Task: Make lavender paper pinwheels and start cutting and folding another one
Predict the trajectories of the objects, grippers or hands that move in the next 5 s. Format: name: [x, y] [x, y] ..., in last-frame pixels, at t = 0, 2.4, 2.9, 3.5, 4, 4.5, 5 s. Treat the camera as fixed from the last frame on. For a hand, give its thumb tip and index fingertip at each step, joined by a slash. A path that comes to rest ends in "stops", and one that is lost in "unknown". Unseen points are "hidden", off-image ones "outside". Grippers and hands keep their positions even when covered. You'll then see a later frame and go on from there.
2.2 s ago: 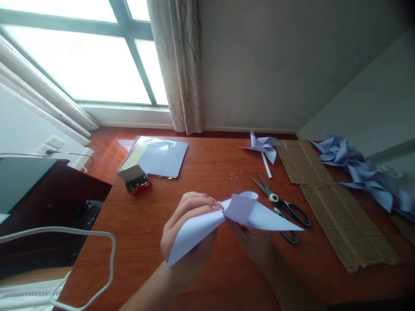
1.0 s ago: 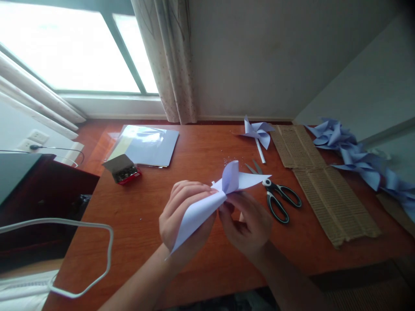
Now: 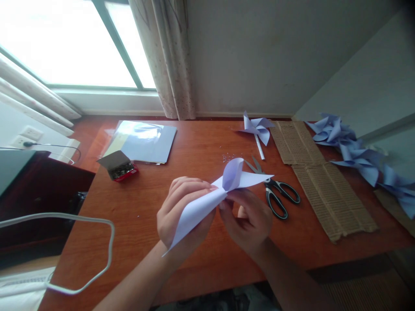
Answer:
lavender paper pinwheel head: [222, 189] hidden [231, 168] [228, 168] [226, 174] [219, 172] [216, 167]

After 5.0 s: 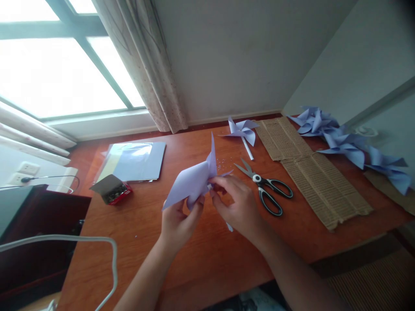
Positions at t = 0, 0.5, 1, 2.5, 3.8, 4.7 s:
lavender paper pinwheel head: [203, 177] [204, 178] [207, 182] [196, 184] [194, 183] [227, 218]
rolled paper stick: [224, 217] [224, 218] [215, 219] [220, 222] [158, 197] [158, 197]
left hand: [202, 198]/[200, 196] [202, 198]/[202, 197] [205, 206]/[209, 199] [192, 193]/[192, 199] [188, 190]/[189, 194] [206, 243]/[223, 235]
right hand: [214, 190]/[207, 185] [213, 191]/[207, 187] [216, 196]/[211, 193] [212, 200]/[208, 197] unknown

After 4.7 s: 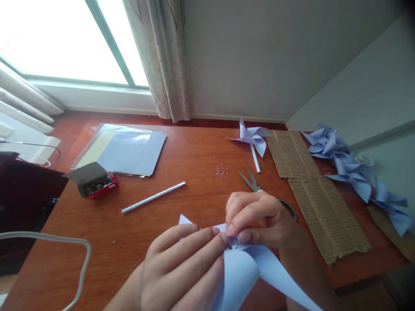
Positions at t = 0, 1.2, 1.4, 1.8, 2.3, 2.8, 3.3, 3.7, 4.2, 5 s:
lavender paper pinwheel head: [237, 253] [220, 235] [219, 235] [218, 236] [218, 237] [216, 237] [220, 236] [218, 237] [220, 234] [218, 233]
left hand: [208, 287]/[226, 271] [206, 243]/[216, 228] [206, 240]/[214, 225] [203, 234]/[211, 223] [203, 238]/[213, 228] [196, 246]/[206, 238] [196, 242]/[210, 225] [199, 240]/[211, 224] [203, 240]/[211, 219] [197, 234]/[213, 218]
right hand: [239, 245]/[229, 239] [224, 235]/[214, 223] [221, 233]/[213, 224] [218, 230]/[212, 221] [220, 231]/[213, 224] [220, 229]/[214, 223] [223, 228]/[216, 224] [222, 224]/[216, 221] [221, 219]/[218, 219] [226, 222]/[221, 220]

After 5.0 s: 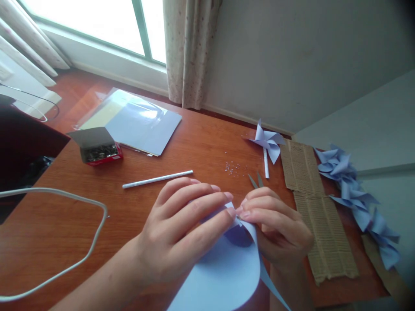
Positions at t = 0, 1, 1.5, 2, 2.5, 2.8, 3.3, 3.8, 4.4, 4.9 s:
lavender paper pinwheel head: [236, 232] [225, 208] [223, 208] [222, 213] [221, 216] [220, 215] [220, 215] [221, 214] [221, 216] [220, 205]
left hand: [214, 229]/[233, 215] [218, 211]/[215, 192] [222, 210]/[214, 206] [223, 214]/[219, 207] [227, 216]/[222, 205] [227, 215]/[223, 206] [228, 214]/[222, 203] [227, 213]/[221, 201] [228, 216]/[225, 202] [227, 209]/[222, 194]
right hand: [240, 222]/[242, 220] [238, 210]/[233, 201] [233, 216]/[228, 210] [230, 226]/[226, 214] [238, 223]/[223, 218] [232, 217]/[220, 211] [228, 216]/[221, 215] [225, 213]/[221, 213] [230, 218]/[219, 215] [241, 200]/[226, 203]

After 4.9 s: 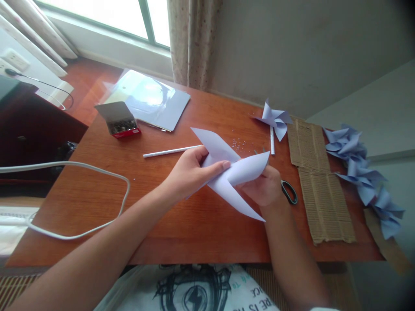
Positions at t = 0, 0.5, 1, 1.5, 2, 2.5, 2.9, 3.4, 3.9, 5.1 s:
lavender paper pinwheel head: [227, 168] [223, 162] [227, 165] [228, 165] [229, 163] [228, 160] [229, 158] [226, 156] [160, 96] [198, 127]
rolled paper stick: [173, 151] [173, 151] [173, 151] [173, 151] [173, 151] [173, 151] [173, 151] [173, 151] [173, 151] [245, 171]
left hand: [234, 167]/[229, 159] [224, 160]/[206, 167] [230, 162]/[217, 162] [233, 162]/[226, 157] [232, 170]/[228, 155] [232, 166]/[223, 154] [232, 166]/[222, 152] [228, 167]/[220, 153] [164, 108]/[143, 98] [201, 135]/[190, 125]
right hand: [247, 164]/[232, 168] [253, 157]/[227, 160] [229, 172]/[227, 167] [230, 170]/[228, 166] [234, 166]/[231, 153] [233, 163]/[236, 147] [234, 163]/[241, 142] [234, 164]/[241, 143] [210, 163]/[204, 160] [240, 161]/[235, 153]

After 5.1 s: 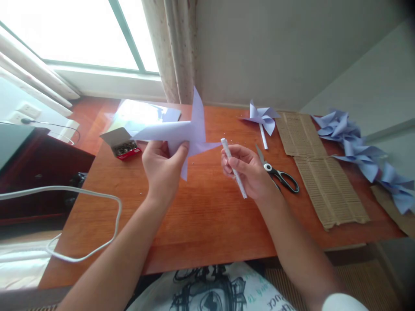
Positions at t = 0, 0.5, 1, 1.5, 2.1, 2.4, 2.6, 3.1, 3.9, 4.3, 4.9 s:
lavender paper pinwheel head: [188, 136] [200, 147] [202, 148] [203, 149] [202, 149] [203, 149] [202, 148] [198, 146] stops
rolled paper stick: [233, 168] [233, 169] [233, 172] [231, 172] [231, 174] [231, 174] [229, 171] [213, 149] [210, 165] [209, 168] [213, 174]
left hand: [191, 143]/[180, 136] [204, 153]/[196, 147] [205, 154]/[198, 148] [206, 154]/[199, 149] [206, 154]/[199, 149] [206, 154]/[199, 150] [206, 155]/[199, 148] [202, 151]/[195, 146] [196, 147]/[190, 143] stops
right hand: [227, 159]/[224, 153] [231, 150]/[221, 158] [228, 153]/[224, 165] [226, 156]/[223, 165] [221, 166]/[226, 169] [219, 168]/[227, 170] [222, 165]/[227, 171] [226, 165]/[232, 166] [213, 165]/[203, 177] [211, 169]/[204, 167] [212, 167]/[207, 171]

